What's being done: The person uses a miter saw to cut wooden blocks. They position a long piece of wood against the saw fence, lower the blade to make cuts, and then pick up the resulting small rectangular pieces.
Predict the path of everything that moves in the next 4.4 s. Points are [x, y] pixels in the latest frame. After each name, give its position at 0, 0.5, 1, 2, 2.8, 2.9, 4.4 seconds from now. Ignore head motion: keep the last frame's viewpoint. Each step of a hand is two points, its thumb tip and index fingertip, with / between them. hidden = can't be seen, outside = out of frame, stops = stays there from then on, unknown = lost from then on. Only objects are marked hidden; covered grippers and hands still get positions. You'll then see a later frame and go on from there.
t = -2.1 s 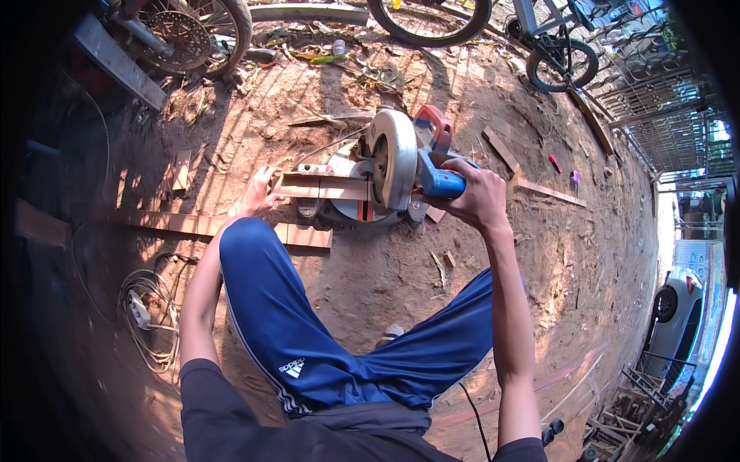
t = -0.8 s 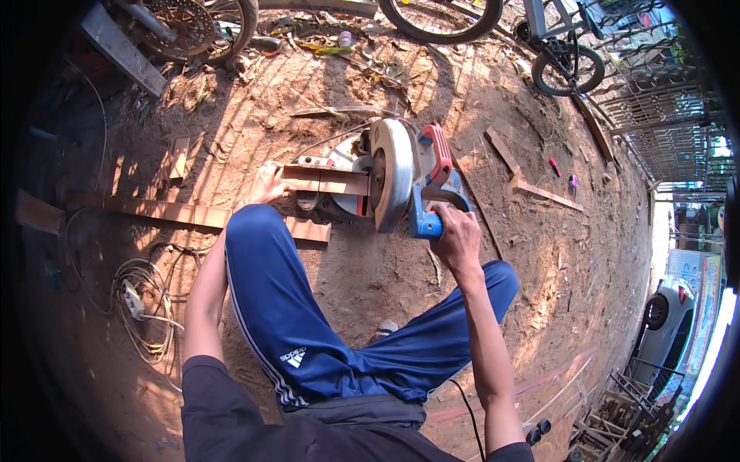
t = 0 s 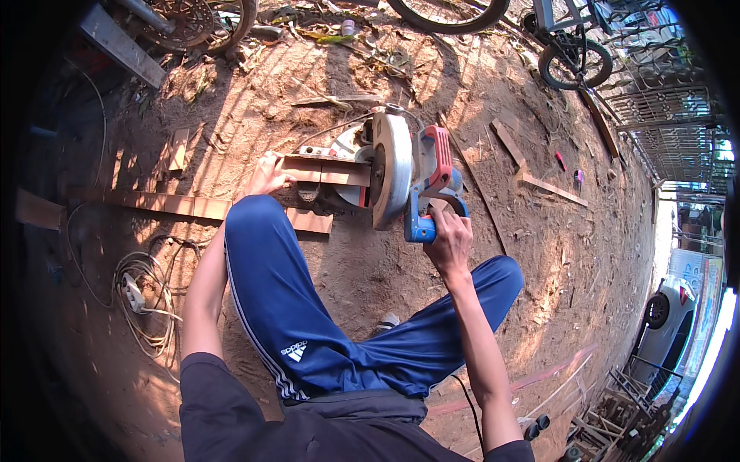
right hand: [433, 229]/[430, 215] [431, 229]/[429, 216] [429, 229]/[427, 215] [430, 225]/[430, 216] [424, 232]/[427, 225] stops

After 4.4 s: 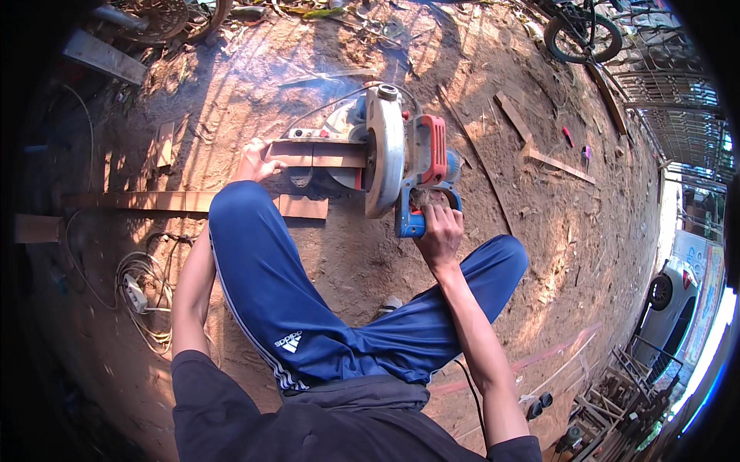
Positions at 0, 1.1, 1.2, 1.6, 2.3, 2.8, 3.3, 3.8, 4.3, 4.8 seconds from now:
miter saw with blue handle: [393, 157] [399, 158] [385, 157] [396, 154] [405, 140] [408, 139] [404, 139] [400, 139] [409, 143] [411, 147]
short wooden plank: [318, 155] [326, 154] [313, 157] [317, 158] [318, 156] [321, 157] [316, 163] [328, 160] [347, 160] [337, 157]
left hand: [284, 165]/[271, 142] [286, 166]/[276, 147] [282, 163]/[272, 145] [286, 162]/[274, 145] [288, 160]/[275, 142] [290, 156]/[271, 135] [186, 125]/[171, 119] [252, 131]/[225, 136] [265, 146]/[267, 144] [258, 147]/[257, 144]
right hand: [421, 217]/[425, 210] [415, 216]/[417, 211] [414, 217]/[415, 211] [430, 216]/[429, 200] [444, 179]/[456, 152] [440, 177]/[457, 149] [437, 173]/[453, 141] [432, 169]/[453, 136] [439, 170]/[455, 140] [431, 169]/[453, 142]

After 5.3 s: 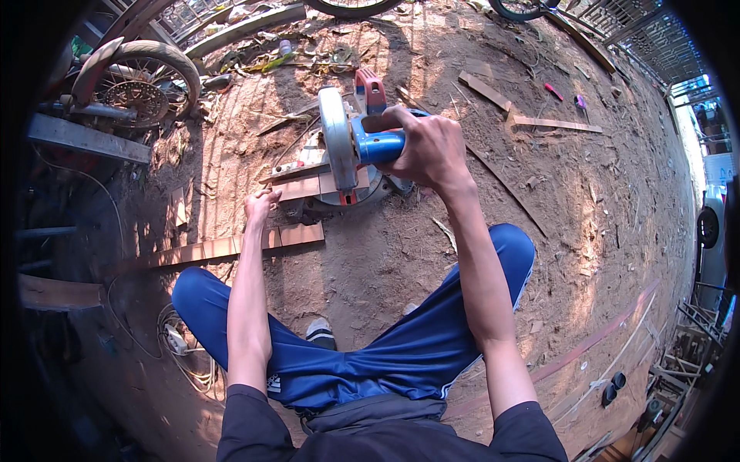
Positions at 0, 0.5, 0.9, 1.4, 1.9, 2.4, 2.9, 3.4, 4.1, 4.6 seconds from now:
miter saw with blue handle: [347, 144] [365, 135] [353, 140] [354, 138] [352, 138] [352, 140] [348, 141] [366, 151] [366, 159] [365, 157]
short wooden plank: [318, 185] [347, 173] [329, 177] [329, 175] [327, 175] stops
left hand: [284, 188]/[280, 188] [303, 178]/[293, 175] [320, 196]/[311, 179] [325, 188]/[317, 178] [324, 189]/[316, 178] [325, 188]/[318, 177] [324, 191]/[317, 181] [324, 190]/[319, 184] [323, 192]/[319, 180] [322, 190]/[316, 177]
right hand: [381, 157]/[397, 125] [397, 154]/[403, 117] [397, 158]/[399, 118] [397, 153]/[405, 114] [394, 152]/[404, 117] [396, 152]/[402, 117] [395, 159]/[400, 123] [411, 195]/[408, 170] [409, 207]/[407, 187] [406, 206]/[406, 186]

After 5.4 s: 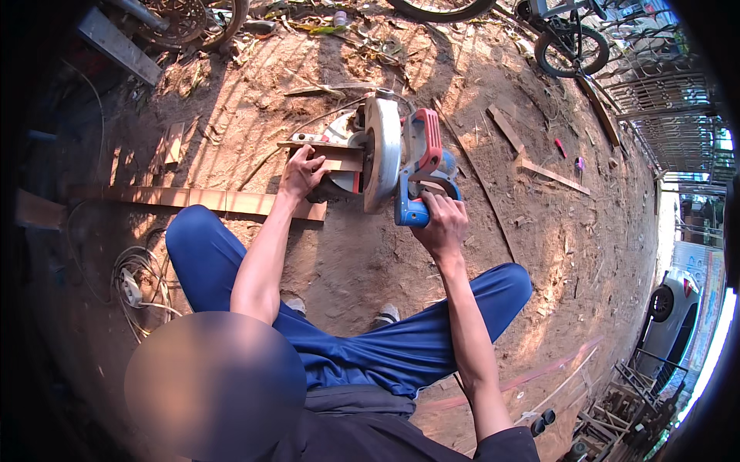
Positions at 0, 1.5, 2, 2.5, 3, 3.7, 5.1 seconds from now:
left hand: [327, 170]/[323, 157] [329, 168]/[324, 156] [328, 170]/[325, 156] [329, 170]/[325, 155] [329, 169]/[325, 157] [328, 172]/[326, 159] [331, 170]/[346, 162]

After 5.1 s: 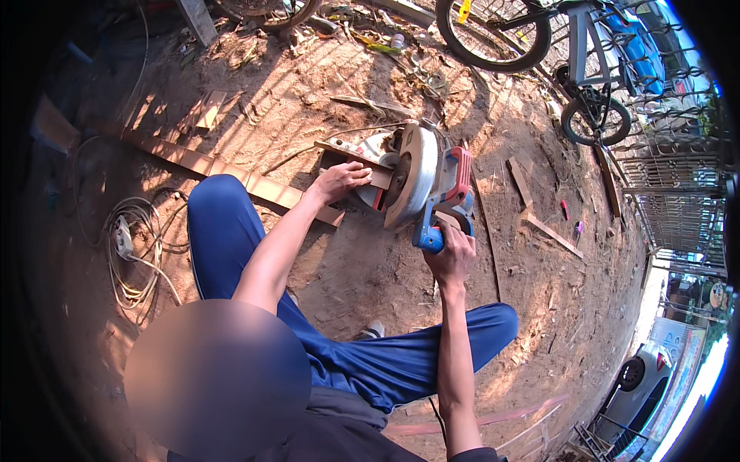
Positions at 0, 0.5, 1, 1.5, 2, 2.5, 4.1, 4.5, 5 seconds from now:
right hand: [429, 240]/[440, 222] [447, 225]/[461, 208] [446, 226]/[459, 210] [445, 228]/[458, 210] [432, 242]/[444, 226] [432, 241]/[440, 227] [431, 239]/[440, 225] [430, 241]/[437, 228] [436, 237]/[444, 224]

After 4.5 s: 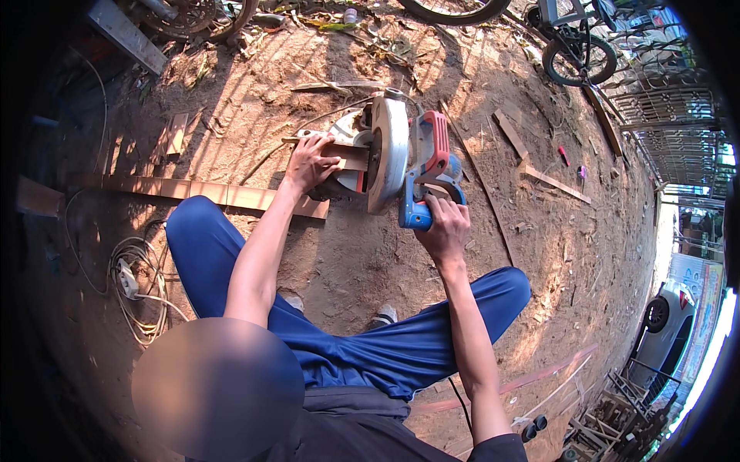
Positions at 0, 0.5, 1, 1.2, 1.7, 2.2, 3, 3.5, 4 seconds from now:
right hand: [420, 215]/[425, 199] [425, 210]/[430, 195] [426, 213]/[431, 200] [425, 216]/[430, 205] [424, 221]/[428, 207] [422, 224]/[426, 210] [418, 221]/[426, 214] [419, 222]/[424, 216] [409, 230]/[417, 219]

